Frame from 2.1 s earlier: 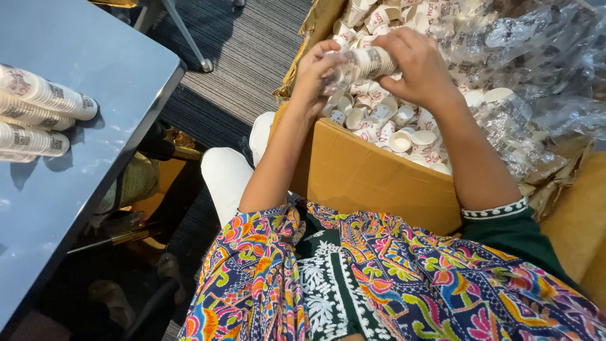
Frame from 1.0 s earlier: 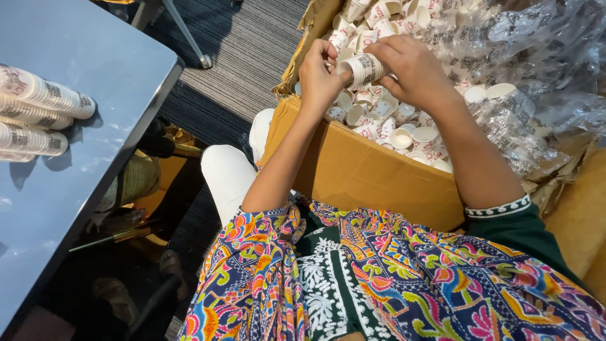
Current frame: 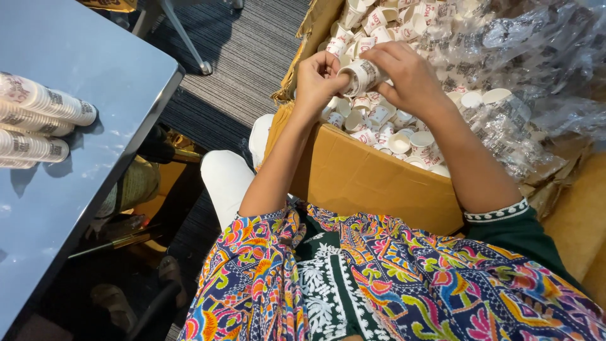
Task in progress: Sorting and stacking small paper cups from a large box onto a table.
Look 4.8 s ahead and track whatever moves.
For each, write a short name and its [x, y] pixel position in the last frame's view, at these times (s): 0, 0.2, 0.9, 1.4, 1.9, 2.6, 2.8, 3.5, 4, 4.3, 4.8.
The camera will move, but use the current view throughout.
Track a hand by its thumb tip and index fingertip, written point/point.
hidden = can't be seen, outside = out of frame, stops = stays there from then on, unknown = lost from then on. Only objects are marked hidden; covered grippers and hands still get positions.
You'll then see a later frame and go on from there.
plastic-wrapped stack of paper cups: [364, 74] [372, 66] [206, 47] [106, 106] [67, 133] [55, 109] stops
stack of white paper cups with red print: hidden hidden hidden hidden hidden hidden [366, 56] [348, 56] [346, 64] [358, 59] [343, 80]
small white paper cup: hidden hidden hidden hidden hidden hidden hidden hidden [385, 43] [376, 40] [361, 58]
left hand: [348, 76]/[339, 73] [337, 74]/[347, 73] [250, 55]/[205, 43] [132, 89]/[95, 102] [99, 118]/[72, 128] [370, 67]/[365, 47] [368, 69]/[352, 36] [356, 58]/[346, 44] [354, 66]/[349, 49] [352, 66]/[352, 50] [357, 86]/[343, 60]
right hand: [376, 82]/[366, 57] [389, 67]/[368, 54] [374, 70]/[384, 32] [403, 111]/[420, 80] [371, 88]/[374, 65] [380, 98]/[378, 96] [381, 68]/[376, 60] [352, 102]/[346, 81] [381, 53]/[392, 38] [374, 57]/[385, 36] [357, 70]/[371, 53]

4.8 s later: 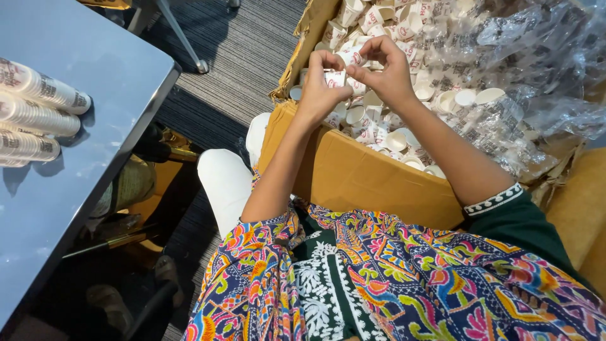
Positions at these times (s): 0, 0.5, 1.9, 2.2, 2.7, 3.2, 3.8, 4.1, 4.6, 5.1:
stack of white paper cups with red print: [335, 81] [339, 91] [325, 61] [327, 63] [330, 63] [336, 67] [338, 70] [334, 63] [342, 57] [342, 64]
small white paper cup: hidden hidden hidden hidden hidden [367, 52] [357, 68] hidden hidden hidden
left hand: [349, 87]/[335, 60] [334, 93]/[329, 62] [322, 74]/[327, 38] [325, 52]/[330, 45] [336, 61]/[331, 46] [347, 69]/[340, 54] [347, 69]/[338, 55] [339, 65]/[333, 54] [342, 62]/[335, 54] [335, 59]/[336, 57]
right hand: [349, 70]/[363, 54] [354, 63]/[361, 55] [359, 81]/[364, 59] [358, 80]/[366, 56] [354, 91]/[360, 82] [367, 69]/[374, 40] [368, 81]/[358, 55] [363, 67]/[364, 56] [373, 79]/[368, 72] [370, 77]/[377, 78]

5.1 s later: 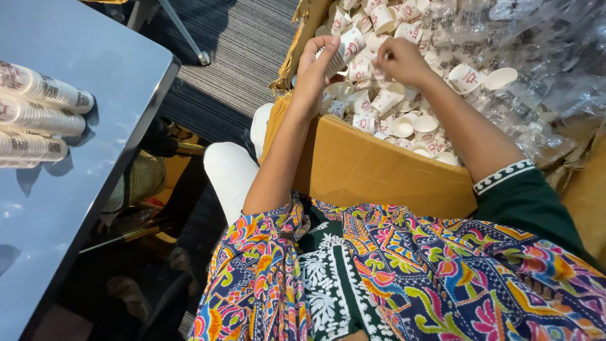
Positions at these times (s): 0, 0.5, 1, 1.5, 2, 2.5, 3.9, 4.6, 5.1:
stack of white paper cups with red print: [343, 50] [345, 48] [349, 54] [341, 54] [349, 61] [339, 55] [348, 52] [352, 53] [357, 56]
left hand: [335, 46]/[336, 43] [350, 50]/[340, 39] [353, 55]/[348, 45] [345, 48]/[337, 42] [356, 63]/[352, 50] [351, 55]/[338, 43] [345, 48]/[349, 43] [354, 56]/[353, 44] [362, 62]/[351, 33]
right hand: [373, 62]/[381, 63] [383, 27]/[372, 35] [375, 65]/[378, 42] [373, 34]/[369, 41] [368, 62]/[379, 64] [382, 35]/[383, 27] [363, 41]/[363, 16] [368, 56]/[378, 42] [394, 38]/[384, 23]

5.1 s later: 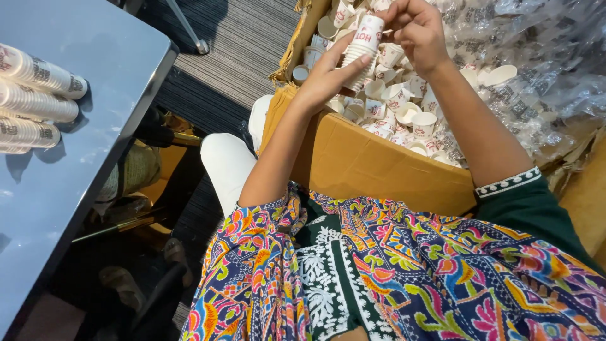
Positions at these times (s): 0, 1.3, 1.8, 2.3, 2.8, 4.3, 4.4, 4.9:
stack of white paper cups with red print: [362, 49] [361, 49] [361, 51] [366, 61] [364, 50] [370, 59] [367, 58] [363, 51]
left hand: [366, 56]/[357, 25] [363, 45]/[362, 35] [363, 46]/[364, 42] [368, 59]/[367, 55] [364, 54]/[363, 32] [369, 64]/[371, 40] [363, 60]/[365, 38] [360, 52]/[361, 24]
right hand: [400, 32]/[390, 16] [382, 67]/[379, 43] [387, 100]/[373, 92] [389, 34]/[403, 33] [396, 44]/[388, 35] [391, 37]/[395, 32] [402, 25]/[409, 31] [414, 18]/[407, 13]

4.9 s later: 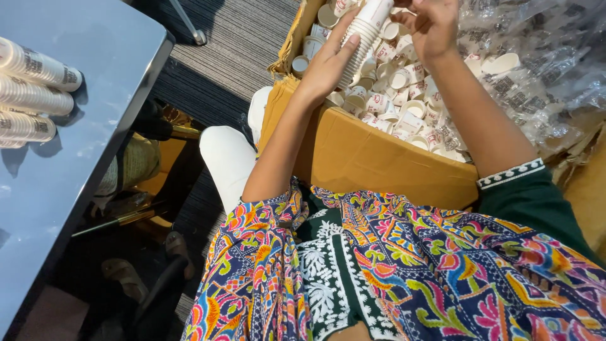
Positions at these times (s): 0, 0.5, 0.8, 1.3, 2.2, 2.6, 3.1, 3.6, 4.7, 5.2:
stack of white paper cups with red print: [363, 38] [365, 41] [372, 49] [366, 39] [365, 43] [361, 41] [366, 41] [369, 60] [378, 48] [391, 52]
left hand: [360, 40]/[360, 10] [359, 41]/[360, 15] [366, 49]/[369, 23] [361, 44]/[359, 16] [357, 44]/[362, 19] [354, 39]/[357, 12] [356, 43]/[360, 17] [367, 55]/[372, 30] [375, 28]/[372, 4] [391, 35]/[393, 10]
right hand: [415, 1]/outside [362, 77]/[360, 66] [400, 12]/[408, 9] [416, 3]/outside outside [403, 11]/[396, 3] [391, 33]/[391, 21] [395, 14]/[383, 22] [396, 1]/outside unknown

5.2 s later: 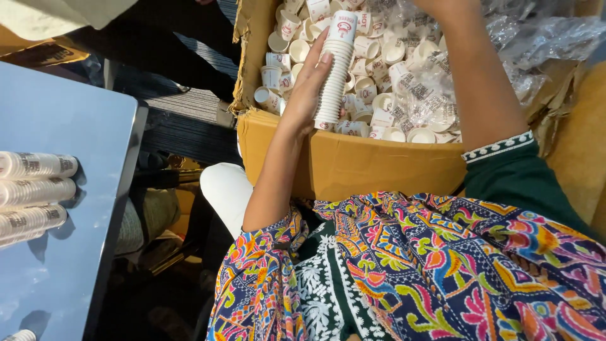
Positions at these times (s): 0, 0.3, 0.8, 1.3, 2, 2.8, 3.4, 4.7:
stack of white paper cups with red print: [335, 67] [341, 68] [338, 68] [328, 62] [317, 65] [316, 70] [310, 63] [311, 31]
clear plastic sleeve: hidden hidden outside outside outside outside outside [312, 21]
left hand: [328, 54]/[327, 27] [333, 57]/[333, 27] [333, 56]/[333, 23] [320, 49]/[325, 23] [308, 50]/[315, 37] [312, 60]/[316, 53] [304, 54]/[306, 39] [288, 40]/[296, 48]

